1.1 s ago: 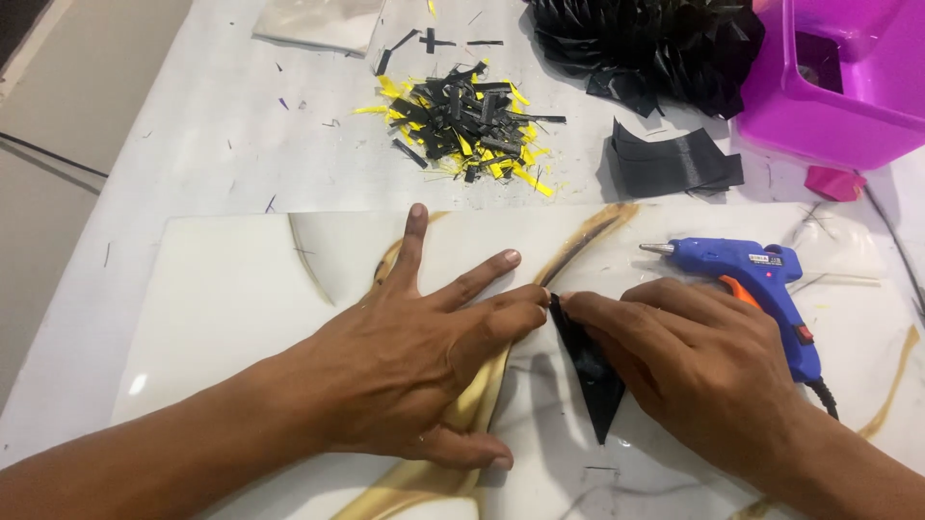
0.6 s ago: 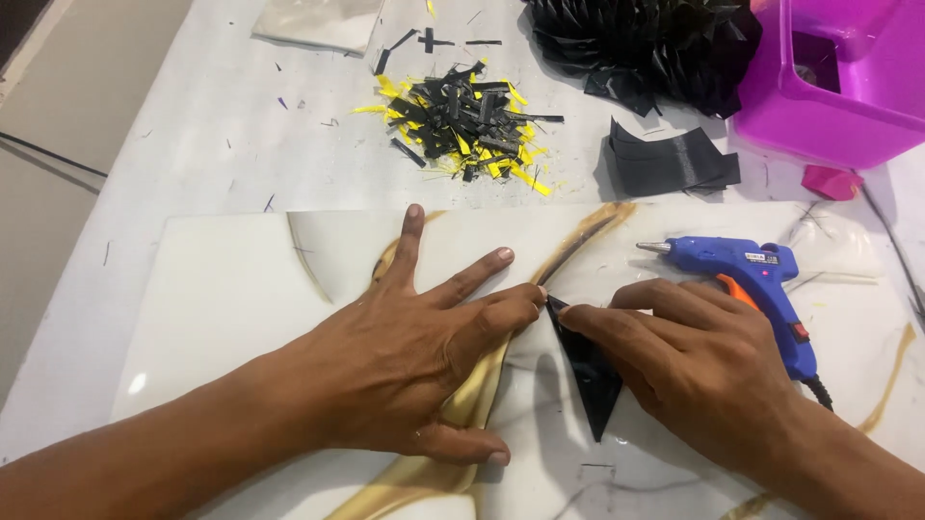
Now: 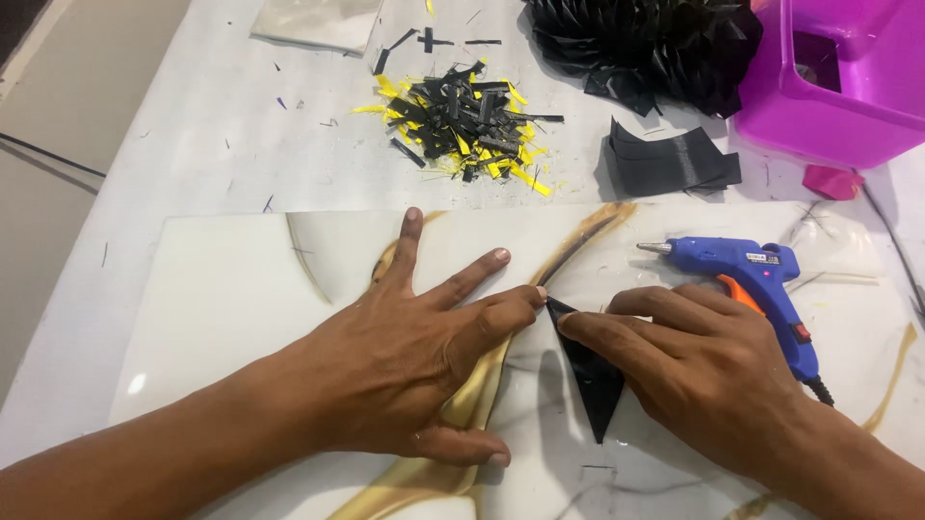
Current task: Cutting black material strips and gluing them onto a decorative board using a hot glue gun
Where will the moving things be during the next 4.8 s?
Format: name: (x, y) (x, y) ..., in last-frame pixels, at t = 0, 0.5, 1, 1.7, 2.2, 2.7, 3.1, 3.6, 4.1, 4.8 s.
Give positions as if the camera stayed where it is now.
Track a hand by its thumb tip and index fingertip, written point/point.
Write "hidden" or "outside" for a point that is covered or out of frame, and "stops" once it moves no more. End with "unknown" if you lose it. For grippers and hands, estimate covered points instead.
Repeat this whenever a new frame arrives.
black folded ribbon triangle: (591, 373) (588, 372) (579, 368) (578, 378) (584, 389) (581, 389) (589, 373) (587, 376) (591, 375) (591, 363)
left hand: (509, 463)/(539, 298) (508, 466)/(538, 308) (510, 465)/(536, 310) (511, 457)/(557, 309) (515, 460)/(557, 294) (513, 468)/(553, 293) (517, 468)/(557, 293) (513, 460)/(554, 288) (512, 463)/(552, 286) (520, 464)/(552, 275)
right hand: (603, 333)/(569, 322) (597, 341)/(569, 322) (561, 373)/(564, 333) (572, 366)/(563, 331) (599, 385)/(564, 341) (605, 396)/(565, 352) (628, 355)/(585, 311) (613, 382)/(572, 340) (627, 366)/(578, 345) (631, 338)/(599, 286)

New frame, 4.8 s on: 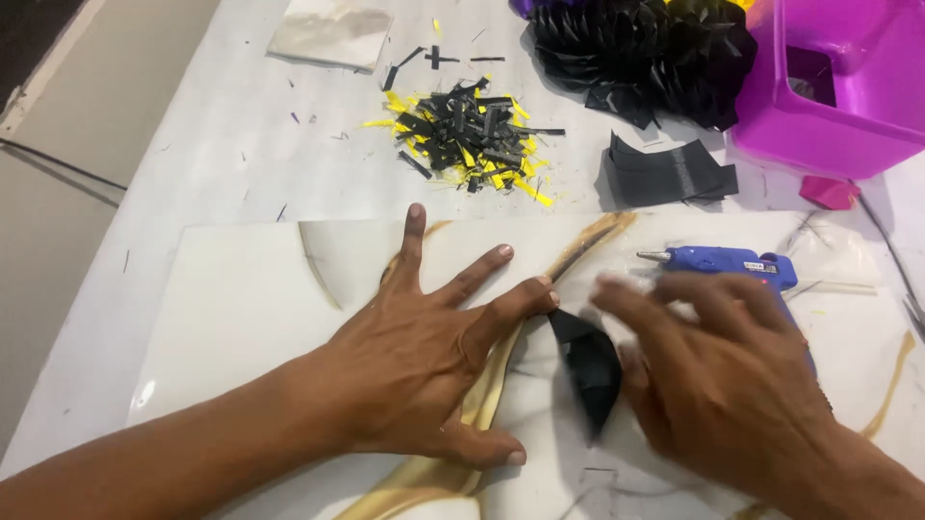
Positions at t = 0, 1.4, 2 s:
black folded ribbon triangle: (590, 367) (567, 363) (573, 345)
left hand: (521, 466)/(552, 282) (542, 316)/(562, 281) (548, 307)/(571, 253)
right hand: (629, 344)/(598, 292) (615, 381)/(564, 327) (615, 358)/(574, 315)

